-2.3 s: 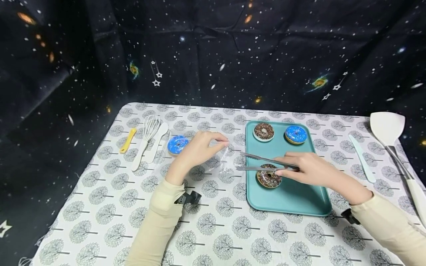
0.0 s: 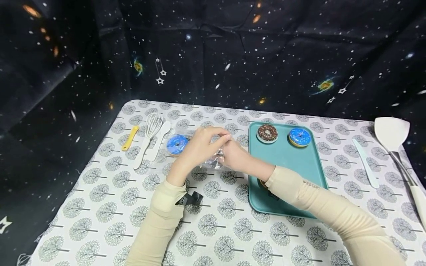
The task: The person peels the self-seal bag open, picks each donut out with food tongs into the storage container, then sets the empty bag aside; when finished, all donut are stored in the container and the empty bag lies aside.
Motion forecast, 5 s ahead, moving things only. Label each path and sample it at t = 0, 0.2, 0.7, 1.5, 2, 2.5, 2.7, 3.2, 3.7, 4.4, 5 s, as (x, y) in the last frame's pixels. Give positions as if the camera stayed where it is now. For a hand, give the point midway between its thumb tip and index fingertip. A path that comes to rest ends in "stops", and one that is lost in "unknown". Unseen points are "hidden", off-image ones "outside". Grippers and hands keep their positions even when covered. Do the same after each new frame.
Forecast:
metal food tongs: (217, 159) (216, 159) (218, 152) (242, 156) (268, 163) (303, 169) (318, 174) (344, 191) (351, 195) (352, 166) (344, 157)
blue frosted donut: (178, 145) (177, 146) (181, 146) (211, 147) (231, 153) (265, 152) (278, 157) (300, 173) (304, 181) stops
clear self-seal plastic bag: (193, 151) (191, 151) (188, 152) (187, 152) (188, 152) (192, 152) (195, 153) (201, 154) stops
left hand: (228, 136) (229, 136) (226, 134) (227, 137) (227, 138) (228, 140) (229, 143) stops
right hand: (212, 148) (211, 152) (213, 153) (242, 157) (269, 165) (304, 170) (320, 177) (344, 193) (350, 199) (353, 173) (342, 161)

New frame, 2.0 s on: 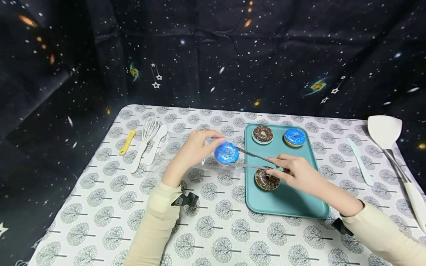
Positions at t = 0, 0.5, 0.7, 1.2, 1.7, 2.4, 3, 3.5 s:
metal food tongs: (263, 163) (297, 168) (312, 173) (338, 190) (345, 193) (346, 165) (338, 156) (339, 164)
blue frosted donut: (226, 154) (260, 152) (273, 157) (295, 172) (300, 180) stops
clear self-seal plastic bag: (184, 154) (188, 154) (190, 155) (197, 156) stops
left hand: (222, 139) (223, 142) (224, 145) stops
right hand: (264, 165) (299, 170) (314, 176) (339, 191) (345, 197) (347, 171) (337, 159) (333, 165)

